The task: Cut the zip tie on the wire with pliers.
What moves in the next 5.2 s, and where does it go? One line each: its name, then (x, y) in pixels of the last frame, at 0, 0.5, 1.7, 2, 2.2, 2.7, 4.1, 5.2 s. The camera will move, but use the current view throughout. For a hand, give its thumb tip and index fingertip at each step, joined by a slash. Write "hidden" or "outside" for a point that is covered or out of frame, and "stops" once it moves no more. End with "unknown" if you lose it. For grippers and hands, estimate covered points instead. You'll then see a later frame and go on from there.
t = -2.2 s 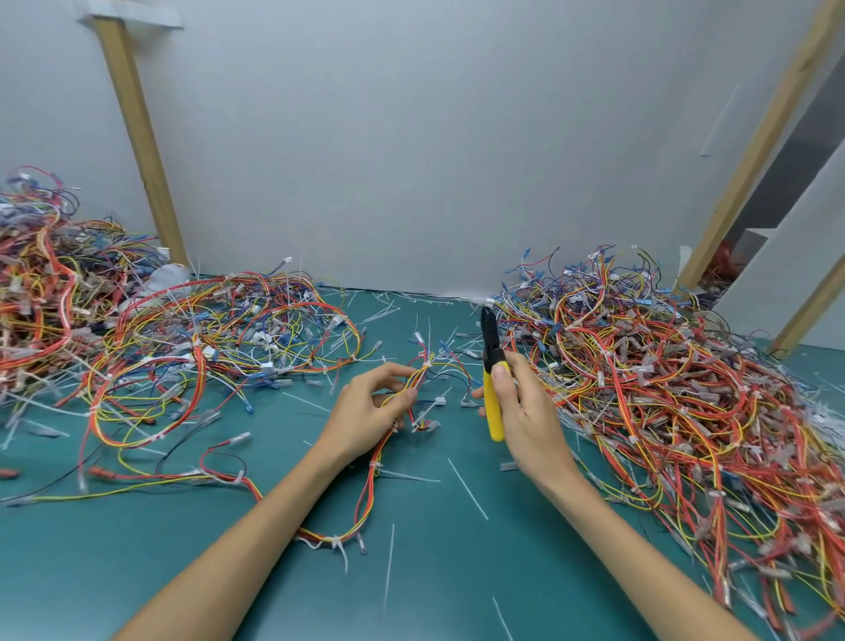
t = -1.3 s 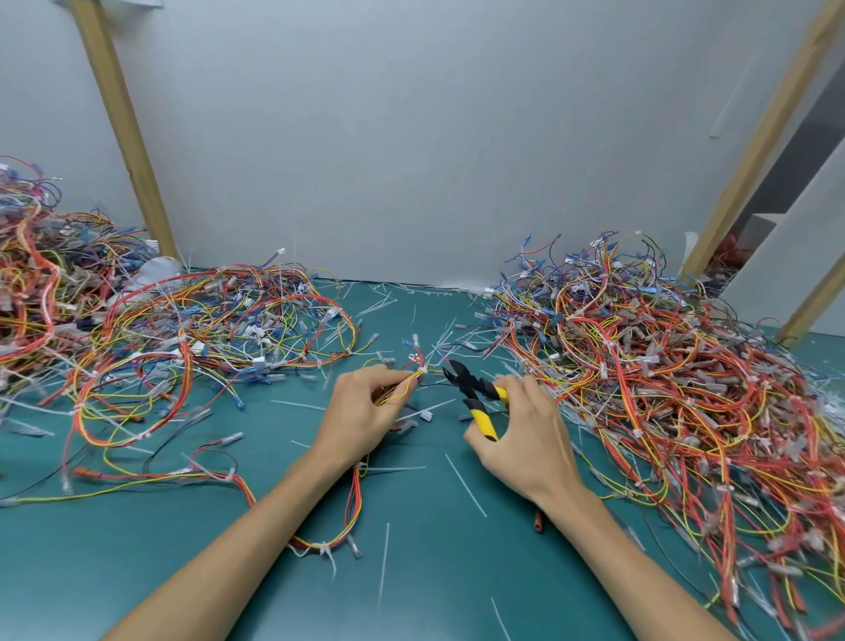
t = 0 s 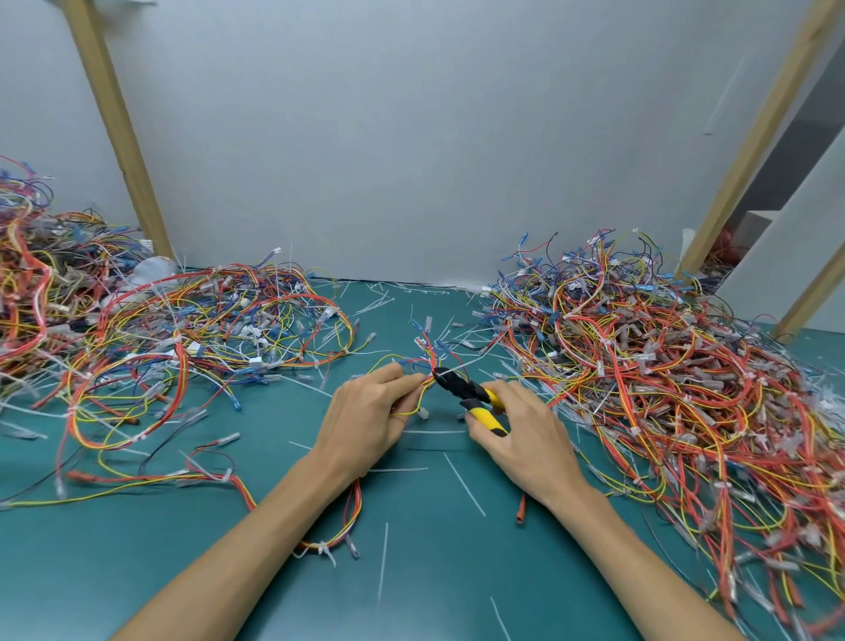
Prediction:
yellow and black cutting pliers: (475, 402) (475, 399) (477, 403) (484, 394) (494, 392) (524, 377) (509, 396) (522, 382)
zip-tied red and yellow wire harness: (357, 497) (357, 496) (357, 496) (357, 496) (359, 492) (360, 497) (378, 500) (379, 462)
left hand: (423, 385)/(431, 380) (421, 387)/(430, 380) (422, 388)/(431, 382) (421, 381)/(424, 372) (407, 366)/(417, 349) (362, 390)/(345, 419) (401, 426)/(405, 428) (396, 389)/(400, 401)
right hand: (466, 416)/(473, 397) (465, 413)/(482, 409) (463, 415)/(499, 428) (471, 408)/(501, 424) (477, 400)/(510, 421) (509, 376)/(493, 377) (508, 368)/(476, 396) (504, 377)/(507, 398)

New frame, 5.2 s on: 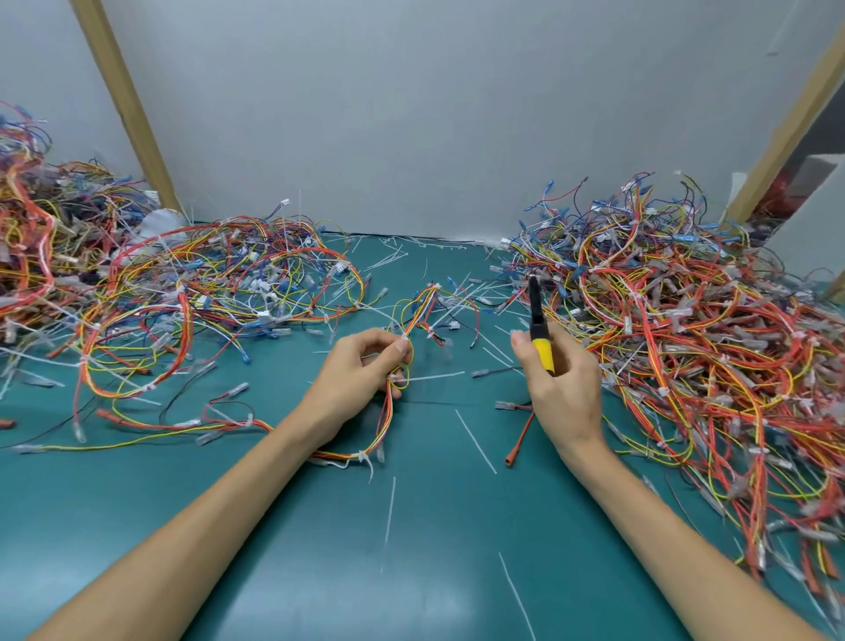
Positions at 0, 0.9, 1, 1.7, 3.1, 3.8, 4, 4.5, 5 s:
yellow and black cutting pliers: (540, 337) (486, 362) (486, 360) (484, 366) (471, 368) (460, 368) (458, 365) (462, 367) (464, 370)
zip-tied red and yellow wire harness: (387, 416) (387, 415) (388, 415) (389, 420) (392, 440) stops
left hand: (406, 344)/(410, 356) (406, 342)/(392, 356) (409, 344)/(392, 359) (416, 354)/(398, 366) (429, 344)/(425, 347) (413, 351)/(414, 355) (418, 350)/(418, 351) (420, 346)/(414, 358) (421, 352)/(414, 366)
right hand: (520, 331)/(524, 354) (475, 380)/(480, 350) (475, 378)/(479, 349) (471, 381)/(473, 347) (447, 362)/(474, 405) (440, 378)/(462, 372) (439, 373)/(468, 376) (439, 369)/(471, 393) (444, 377)/(476, 381)

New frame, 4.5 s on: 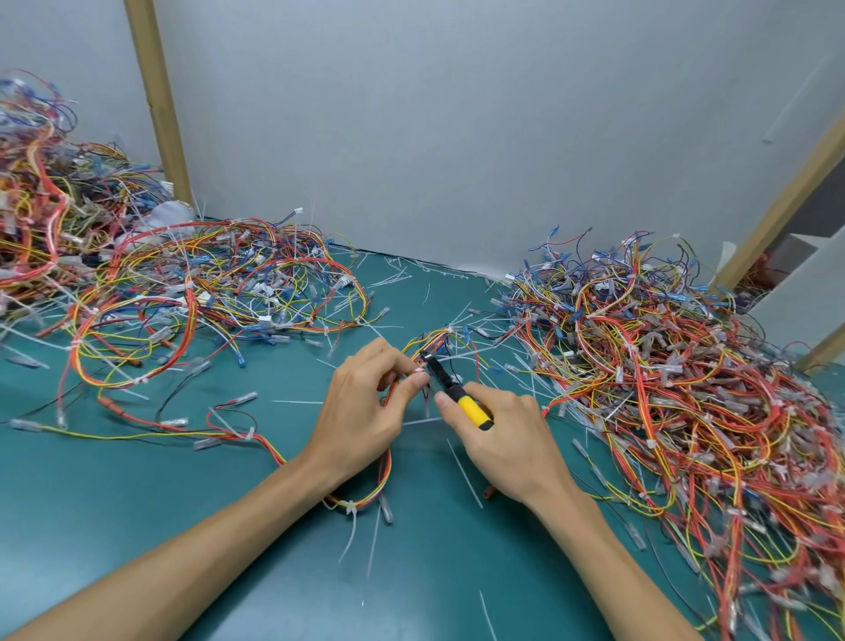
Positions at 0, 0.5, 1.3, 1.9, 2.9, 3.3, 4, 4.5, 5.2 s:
yellow and black cutting pliers: (462, 398) (463, 401) (463, 401) (463, 400) (464, 405) (465, 407) (531, 379) (526, 389) (496, 380)
zip-tied red and yellow wire harness: (387, 467) (388, 469) (389, 470) (389, 470) (388, 467) (388, 469) (394, 462) (392, 470) (402, 444)
left hand: (424, 372)/(416, 383) (423, 378)/(415, 392) (420, 380)/(410, 392) (421, 378)/(413, 392) (417, 375)/(409, 388) (419, 379)/(410, 391) (408, 372)/(394, 368) (415, 407)/(423, 407) (405, 376)/(414, 383)
right hand: (441, 397)/(468, 425) (444, 406)/(473, 413) (443, 402)/(467, 411) (442, 398)/(478, 426) (449, 407)/(474, 426) (451, 407)/(480, 437) (521, 373)/(496, 384) (521, 368)/(498, 400) (461, 425)/(500, 363)

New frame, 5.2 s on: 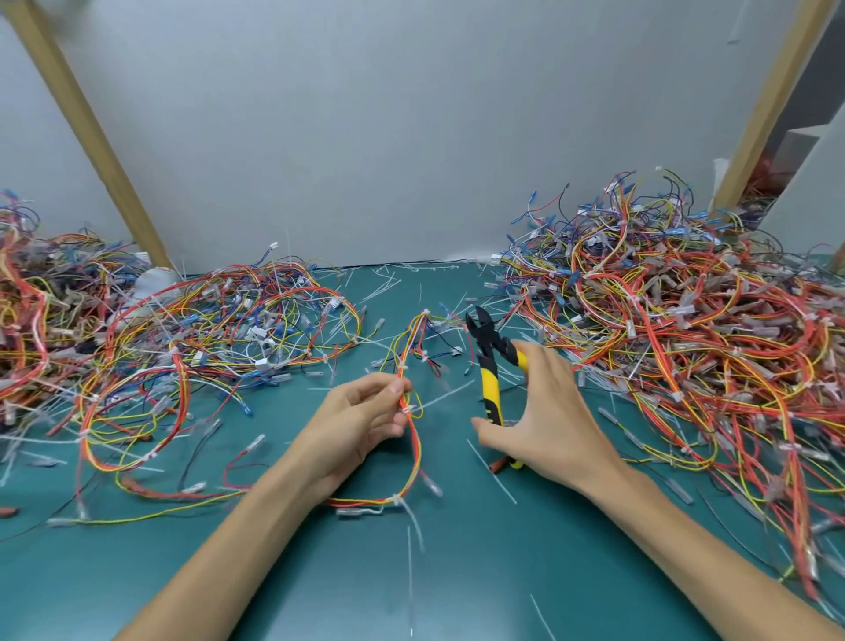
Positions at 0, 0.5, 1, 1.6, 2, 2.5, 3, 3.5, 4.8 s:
yellow and black cutting pliers: (500, 367) (493, 365) (483, 375) (474, 389) (473, 393) (471, 392) (474, 394) (474, 392) (465, 388)
right hand: (475, 422)/(500, 348) (496, 411)/(499, 347) (488, 415)/(486, 364) (490, 429)/(489, 371) (478, 432)/(479, 378) (471, 427)/(477, 373) (473, 429)/(478, 374) (475, 428)/(478, 369) (472, 425)/(478, 376)

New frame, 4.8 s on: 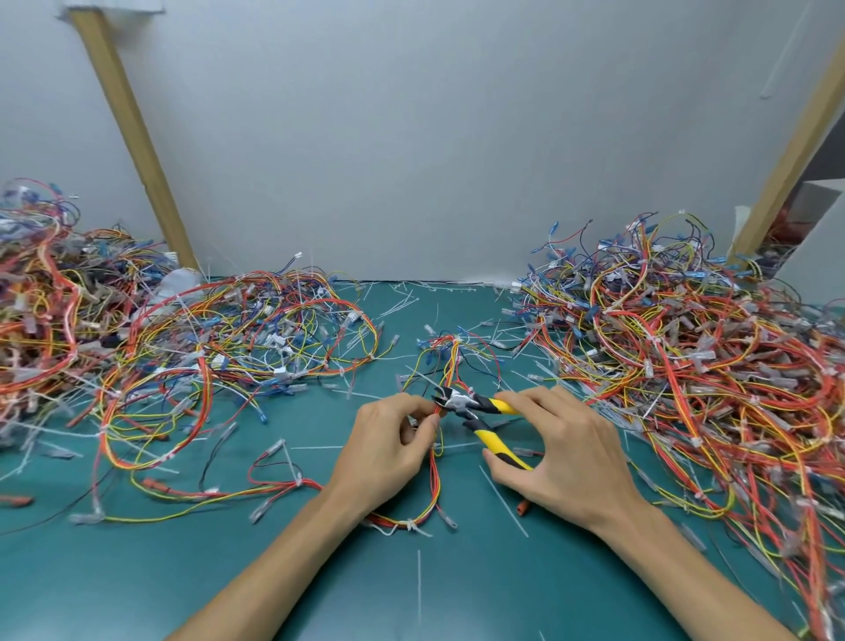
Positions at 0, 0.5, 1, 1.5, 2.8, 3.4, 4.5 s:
zip-tied red and yellow wire harness: (434, 484) (434, 486) (441, 483) (441, 501) (444, 504) (443, 503) (440, 497)
right hand: (489, 453)/(497, 404) (490, 455)/(495, 408) (481, 439)/(486, 420) (484, 443)/(490, 426) (481, 441)/(502, 440) stops

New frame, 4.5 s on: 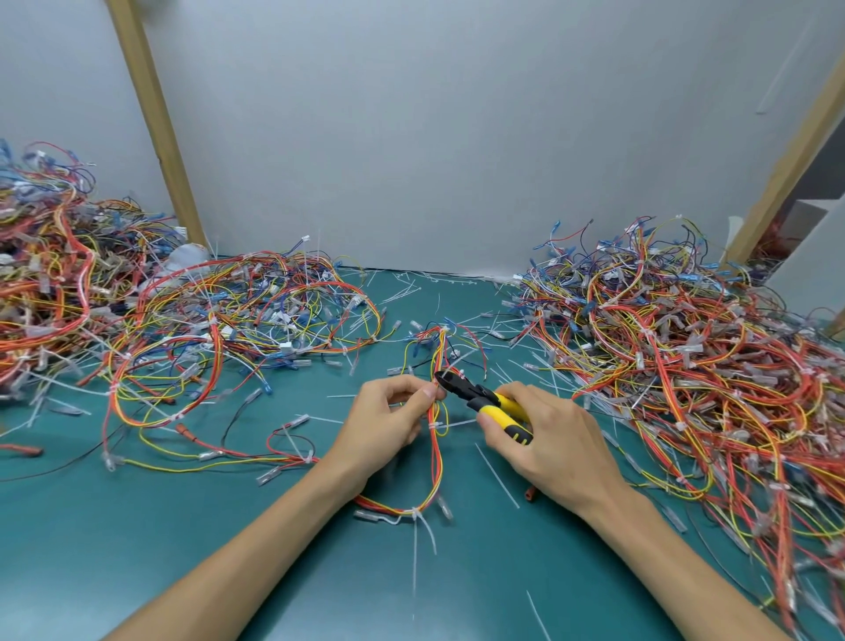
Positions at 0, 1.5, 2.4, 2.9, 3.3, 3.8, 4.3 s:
yellow and black cutting pliers: (490, 403) (480, 403) (484, 403) (479, 403) (480, 404) (535, 370) (543, 373)
left hand: (433, 384)/(442, 401) (431, 385)/(440, 400) (434, 384)/(443, 398) (433, 384)/(440, 399) (433, 384)/(440, 399) (412, 398)/(425, 394) (454, 448)/(419, 435)
right hand: (482, 418)/(496, 414) (472, 423)/(474, 398) (475, 418)/(501, 431) (470, 420)/(511, 431) (469, 417)/(510, 429) (531, 365)/(523, 403) (538, 362)/(524, 394)

